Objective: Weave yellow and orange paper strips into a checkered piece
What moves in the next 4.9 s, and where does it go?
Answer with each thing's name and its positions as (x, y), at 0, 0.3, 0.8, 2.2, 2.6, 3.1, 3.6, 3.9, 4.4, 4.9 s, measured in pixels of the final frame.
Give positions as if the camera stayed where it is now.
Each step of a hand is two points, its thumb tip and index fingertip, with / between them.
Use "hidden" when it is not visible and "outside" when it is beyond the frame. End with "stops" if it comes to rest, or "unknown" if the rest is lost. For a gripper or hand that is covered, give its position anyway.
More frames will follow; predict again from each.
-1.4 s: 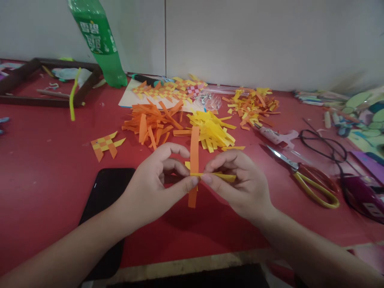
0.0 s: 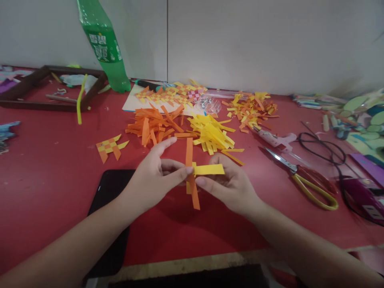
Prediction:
orange and yellow woven paper piece: (193, 170) (190, 168) (198, 174) (190, 164) (190, 167) (192, 173) (197, 184) (193, 177) (189, 168) (192, 169)
pink hot glue gun: (275, 140) (275, 140) (275, 140) (275, 140) (275, 140) (275, 140) (275, 140) (275, 140) (275, 140) (303, 184)
folded yellow paper strip: hidden hidden hidden hidden hidden (216, 172) (203, 167) (213, 168) stops
left hand: (193, 167)/(174, 140) (193, 167)/(182, 144) (193, 176)/(198, 170) (189, 160)/(187, 167) (189, 163)/(187, 171) (191, 169)/(188, 175) (198, 185)/(193, 187) (193, 176)/(188, 179) (187, 167)/(186, 168) (190, 169)/(187, 170)
right hand: (197, 179)/(215, 176) (210, 170)/(211, 158) (206, 167)/(205, 165) (196, 171)/(192, 170) (196, 177)/(190, 168) (215, 152)/(222, 140) (200, 166)/(210, 169) (272, 132)/(270, 134) (292, 139)/(278, 138) (274, 172)/(264, 167)

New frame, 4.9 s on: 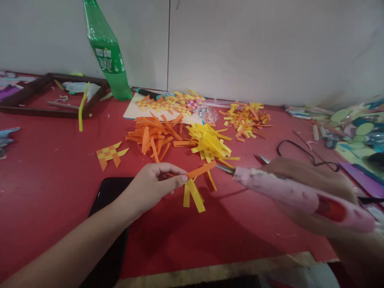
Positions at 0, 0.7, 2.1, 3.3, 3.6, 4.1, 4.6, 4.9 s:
orange and yellow woven paper piece: (191, 178) (190, 181) (190, 182) (190, 175) (192, 179) (196, 192) (194, 185) (191, 181)
pink hot glue gun: (294, 194) (247, 204) (244, 205) (278, 151) stops
folded yellow paper strip: (211, 179) (211, 179) (211, 179) (211, 179) (218, 188) (222, 172) (240, 154) (232, 178)
left hand: (188, 177)/(186, 178) (189, 183)/(186, 186) (188, 185)/(185, 187) (188, 176)/(187, 176) (188, 178)/(188, 179) (194, 190)/(192, 191) (193, 182)/(191, 185) (190, 179)/(187, 182)
right hand: (268, 182)/(258, 176) (244, 198)/(239, 192) (243, 198)/(240, 193) (286, 136)/(280, 134) (210, 171)/(204, 166) (222, 162)/(216, 158) (244, 146)/(249, 136) (236, 172)/(242, 157)

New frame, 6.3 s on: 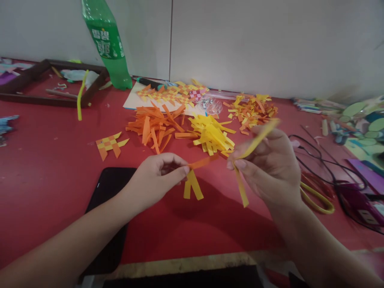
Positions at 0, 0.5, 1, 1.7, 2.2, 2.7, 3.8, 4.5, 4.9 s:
folded yellow paper strip: (239, 162) (227, 155) (224, 163) (217, 162) (212, 172) (209, 175) (205, 173) (203, 172) (202, 171)
right hand: (237, 161)/(254, 132) (220, 167)/(225, 163) (219, 163)/(220, 153) (221, 160)/(220, 154) (214, 166)/(211, 160) (212, 169)/(211, 158) (208, 177)/(210, 173) (205, 175)/(205, 181) (204, 176)/(204, 180)

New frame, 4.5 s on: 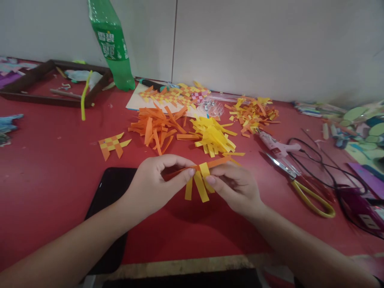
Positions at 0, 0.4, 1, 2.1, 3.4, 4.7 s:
orange and yellow woven paper piece: (197, 170) (198, 172) (198, 173) (199, 176) (198, 168) (199, 186)
folded yellow paper strip: (206, 174) (204, 173) (204, 171) (203, 178) (204, 177) (204, 199)
left hand: (194, 171)/(196, 169) (195, 172)/(196, 171) (196, 174)/(197, 171) (199, 175)/(197, 176) (196, 168)/(192, 162) (200, 183)/(199, 188)
right hand: (206, 177)/(206, 182) (206, 178)/(205, 182) (205, 177)/(206, 182) (204, 182)/(205, 189) (201, 175)/(205, 177) (202, 184)/(203, 187)

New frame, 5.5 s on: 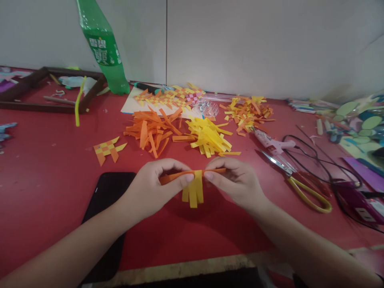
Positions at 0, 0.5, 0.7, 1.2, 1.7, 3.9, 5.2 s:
orange and yellow woven paper piece: (194, 177) (192, 171) (189, 168) (177, 153) (175, 154) (176, 154) (179, 154)
pink hot glue gun: (270, 142) (270, 142) (270, 142) (270, 142) (270, 142) (267, 171) (230, 185)
folded yellow paper strip: (199, 186) (201, 164) (200, 158) (186, 143) (188, 150) (187, 150) (188, 144)
folded yellow paper strip: (185, 194) (185, 194) (185, 194) (185, 194) (186, 199) (196, 200) (196, 200)
left hand: (194, 175)/(190, 172) (197, 174)/(185, 164) (190, 169)/(180, 163) (176, 155)/(170, 155) (176, 158)/(173, 156) (174, 154)/(167, 145) (179, 157)/(165, 138)
right hand: (204, 174)/(206, 176) (205, 186)/(201, 191) (205, 184)/(199, 188) (185, 191)/(184, 168) (193, 194)/(190, 195) (250, 167)/(240, 154) (228, 179)/(224, 173)

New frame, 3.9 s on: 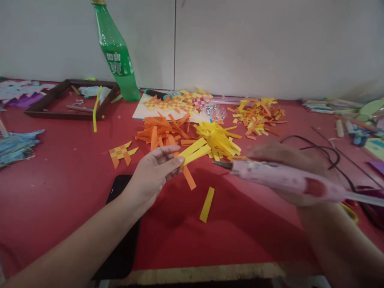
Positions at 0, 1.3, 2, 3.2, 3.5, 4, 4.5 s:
pink hot glue gun: (282, 178) (241, 190) (240, 191) (242, 191) (242, 191) (240, 190) (281, 169)
right hand: (263, 173)/(251, 159) (240, 185)/(236, 178) (239, 183)/(236, 180) (242, 183)/(239, 181) (241, 182)/(240, 182) (241, 184)/(236, 178) (267, 169)/(263, 156)

